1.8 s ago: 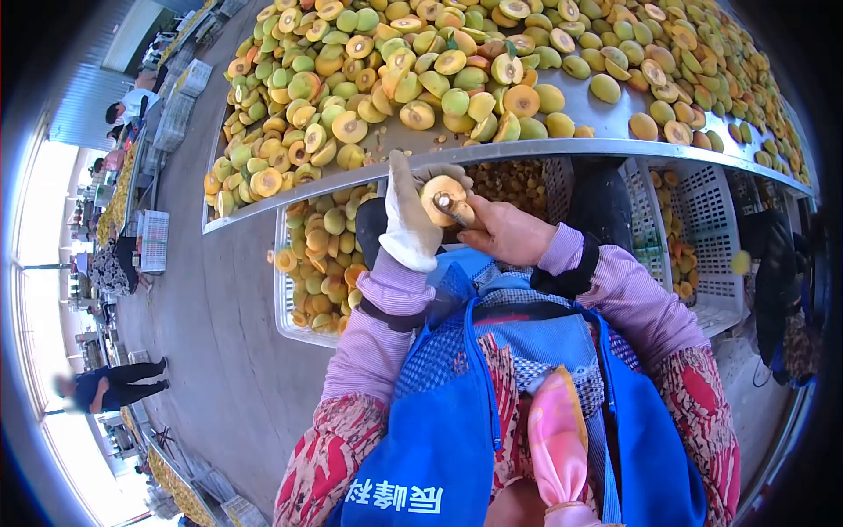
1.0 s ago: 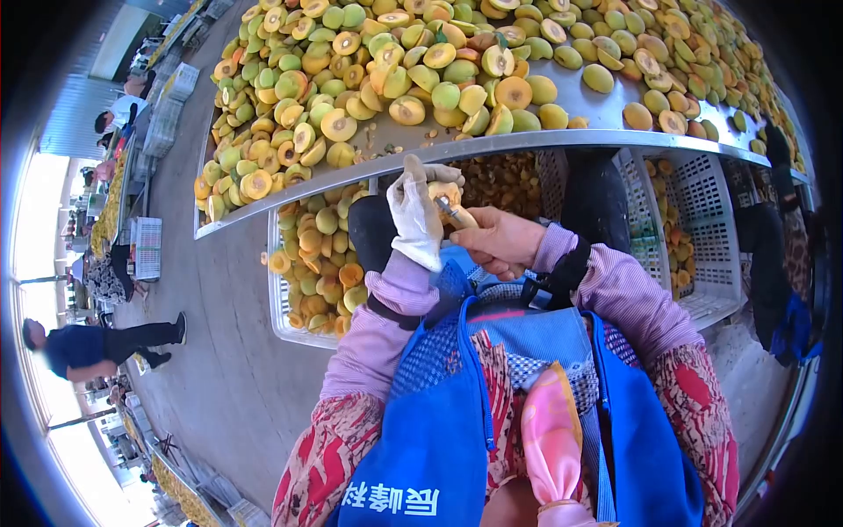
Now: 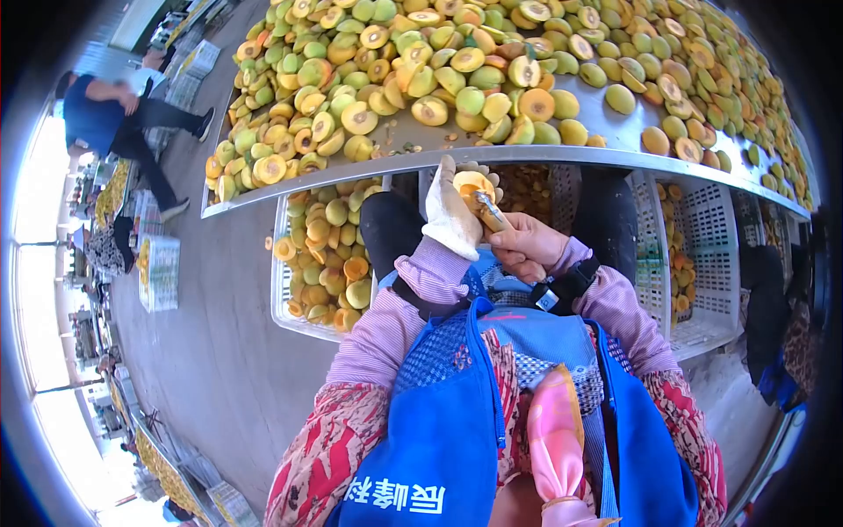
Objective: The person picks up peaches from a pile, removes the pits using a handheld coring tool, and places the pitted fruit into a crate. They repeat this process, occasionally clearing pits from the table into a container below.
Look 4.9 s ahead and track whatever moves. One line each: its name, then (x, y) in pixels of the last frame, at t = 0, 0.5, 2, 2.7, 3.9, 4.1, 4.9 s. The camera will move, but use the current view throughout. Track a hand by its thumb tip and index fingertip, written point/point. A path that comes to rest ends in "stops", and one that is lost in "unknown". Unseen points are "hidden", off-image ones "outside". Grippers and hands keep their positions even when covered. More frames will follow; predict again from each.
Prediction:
wooden-handled coring tool: (493, 215) (509, 234) (467, 216) (459, 187) (468, 201) (468, 196) (476, 220)
orange-fleshed peach half: (473, 190) hidden (253, 278) stops
yellow peach half: (360, 117) (360, 117) (423, 169) (439, 183) (440, 191) (435, 189) (452, 190)
left hand: (436, 158)/(467, 167) (342, 125)/(324, 117) (413, 167)/(409, 149) (397, 155)/(437, 152) (438, 163)/(446, 159) (451, 182)/(442, 161) (459, 172)/(466, 169)
right hand: (496, 238)/(505, 247) (502, 243)/(510, 227) (460, 235)/(466, 226) (457, 209)/(466, 192) (468, 226)/(468, 206) (478, 220)/(471, 202) (476, 255)/(467, 237)

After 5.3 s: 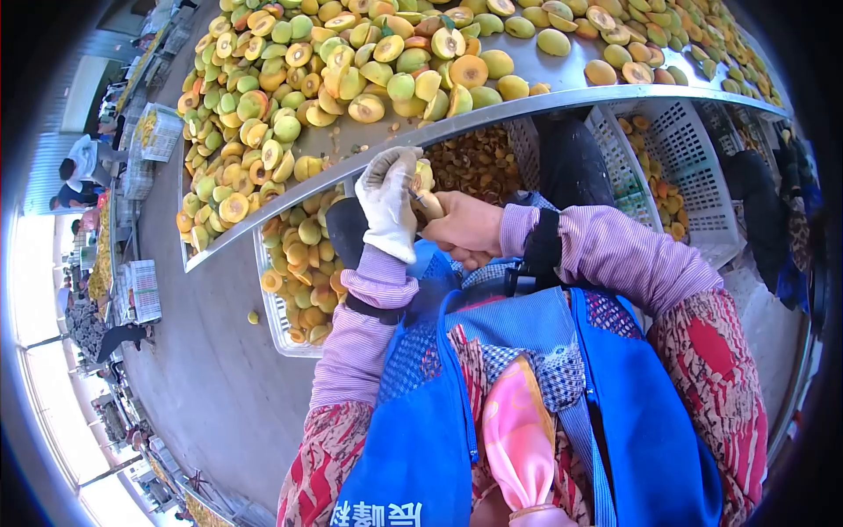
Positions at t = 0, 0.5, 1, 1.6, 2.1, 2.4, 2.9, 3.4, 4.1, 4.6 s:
wooden-handled coring tool: (427, 202) (417, 209) (422, 178) (423, 182) (419, 200) (435, 170) (316, 166) (263, 215) (265, 224) (265, 221)
yellow peach half: (419, 178) (413, 184) (423, 171) (447, 159) (473, 147) (426, 163) (271, 264) stops
left hand: (405, 154)/(412, 151) (402, 170)/(406, 163) (385, 164)/(398, 161) (312, 216)/(297, 214) (394, 204)/(384, 197) (326, 248)/(322, 247) (290, 249)/(273, 242) (310, 272)/(304, 267) (266, 273)/(264, 269) (275, 268)/(273, 254)
right hand: (428, 234)/(425, 224) (424, 240)/(428, 238) (440, 189)/(446, 183) (432, 201)/(434, 180) (419, 217)/(422, 203) (434, 188)/(433, 161) (320, 178)/(313, 151) (269, 217)/(260, 210) (271, 222)/(258, 213) (273, 223)/(265, 211)

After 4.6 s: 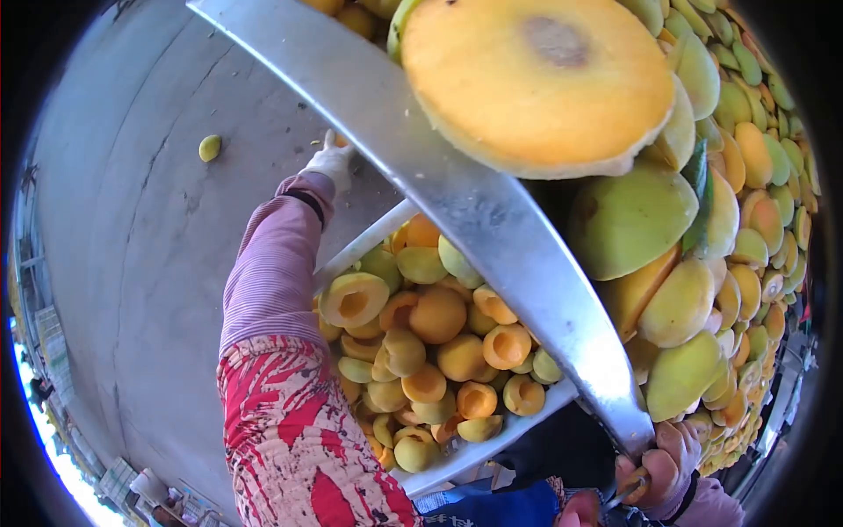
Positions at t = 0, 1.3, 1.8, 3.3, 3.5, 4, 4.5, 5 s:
wooden-handled coring tool: (632, 485) (631, 462) outside (640, 490) (640, 504) (642, 497) (643, 498) outside
yellow peach half: (340, 140) (356, 419) hidden hidden hidden hidden hidden hidden
white plastic crate of pitted peaches: (428, 349) (428, 349) (428, 349) (422, 330) (402, 320) (401, 331) (413, 339) (507, 477)
left hand: (337, 176)/(359, 150) (364, 455)/(381, 445) (428, 482)/(434, 466) (368, 464)/(356, 448) (364, 449)/(358, 435) (362, 461)/(361, 455) (379, 458)/(380, 455) (694, 475)/(701, 459)
right hand: (618, 467)/(648, 457) (625, 460)/(650, 462) outside (640, 488)/(654, 492) (651, 499)/(658, 495) (654, 490)/(659, 487) (650, 494)/(657, 491) outside

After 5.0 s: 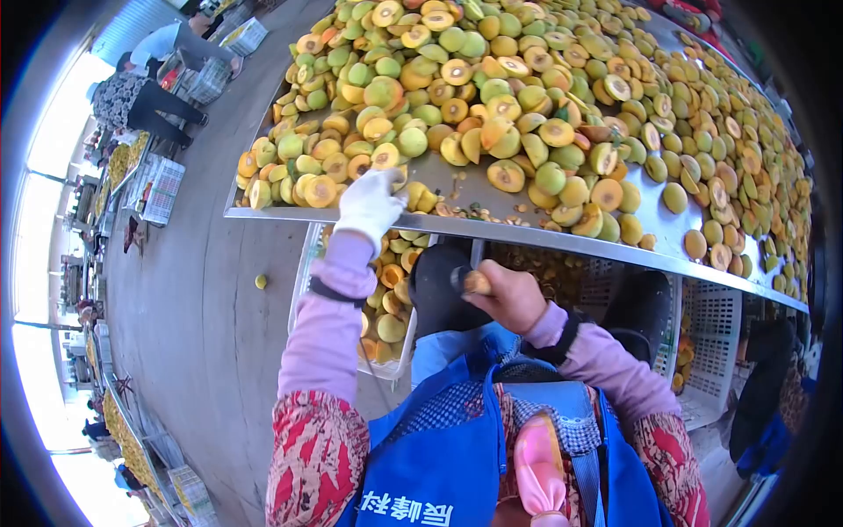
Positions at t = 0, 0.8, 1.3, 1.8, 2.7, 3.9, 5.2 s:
wooden-handled coring tool: (473, 281) (559, 300) (568, 310) (561, 302) (542, 296) (549, 303) (581, 277)
yellow peach half: (394, 178) (502, 234) (560, 284) (551, 286) (538, 287) (547, 291) (536, 281)
left hand: (400, 194)/(398, 186) (469, 213)/(512, 219) (537, 266)/(558, 260) (527, 258)/(553, 261) (511, 250)/(543, 265) (533, 268)/(548, 274) (535, 263)/(537, 253)
right hand: (471, 296)/(482, 281) (554, 320)/(555, 316) (559, 332)/(567, 317) (555, 323)/(567, 303) (539, 319)/(547, 303) (547, 327)/(553, 312) (569, 290)/(585, 268)

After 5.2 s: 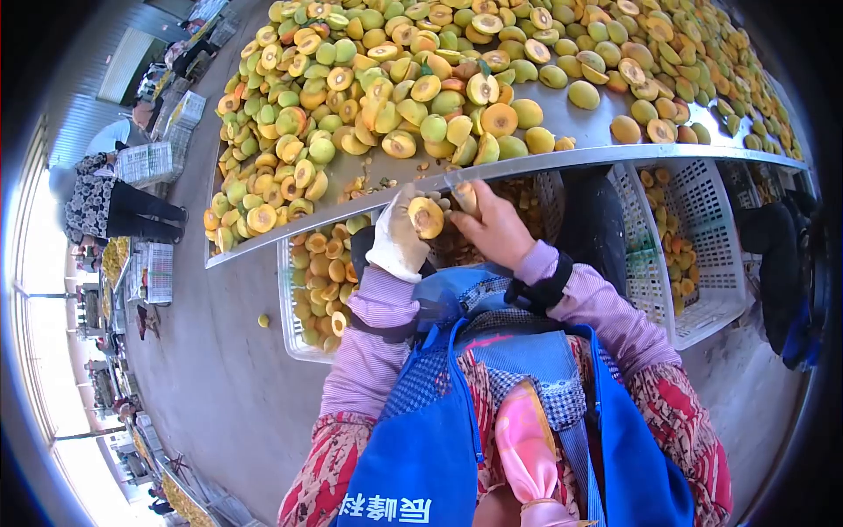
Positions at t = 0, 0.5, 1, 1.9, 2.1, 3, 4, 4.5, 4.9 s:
wooden-handled coring tool: (464, 195) (458, 214) (449, 234) (448, 234) (449, 235) (448, 252) (444, 242) (459, 210) (493, 250)
yellow peach half: (425, 217) (427, 218) (428, 223) (430, 230) (430, 224) (436, 242) (422, 239) hidden hidden
left hand: (413, 201)/(419, 192) (386, 196)/(418, 185) (387, 204)/(423, 204) (384, 207)/(424, 210) (387, 202)/(430, 207) (416, 201)/(442, 227) (381, 228)/(416, 227) (386, 217)/(395, 228) (369, 293)/(359, 286)
right hand: (455, 212)/(466, 186) (445, 238)/(445, 228) (456, 260)/(473, 242) (455, 259)/(462, 239) (454, 259)/(457, 239) (461, 289)/(465, 277) (460, 258)/(452, 235) (471, 222)/(470, 208) (489, 258)/(501, 244)

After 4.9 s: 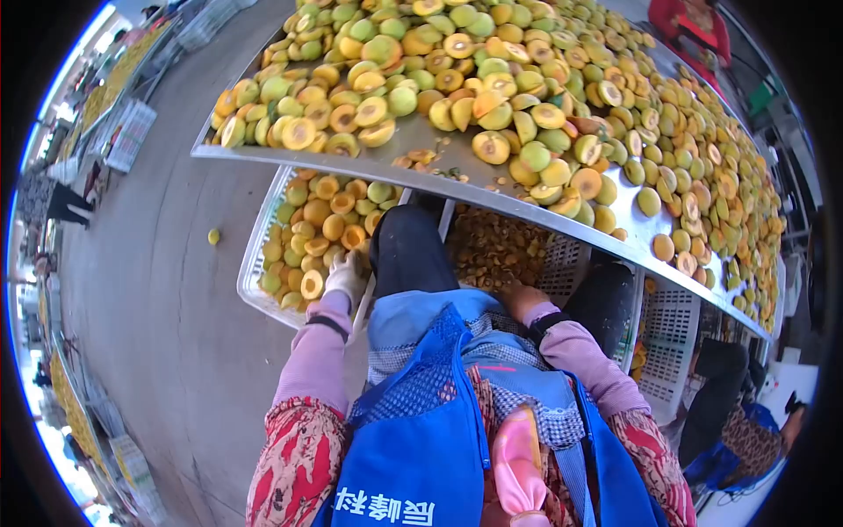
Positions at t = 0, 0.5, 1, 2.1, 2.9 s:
wooden-handled coring tool: (508, 286) (520, 272) (546, 250) (530, 265) (508, 270)
yellow peach half: (490, 148) (499, 148) (538, 231) (525, 253) (511, 256)
left hand: (363, 268)/(354, 255) (503, 152)/(481, 133) (524, 218)/(533, 201) (499, 196)/(537, 228) (512, 206)/(522, 235)
right hand: (504, 292)/(515, 284) (513, 279)/(525, 272) (536, 267)/(543, 259) (519, 291)/(533, 268) (506, 297)/(516, 279)

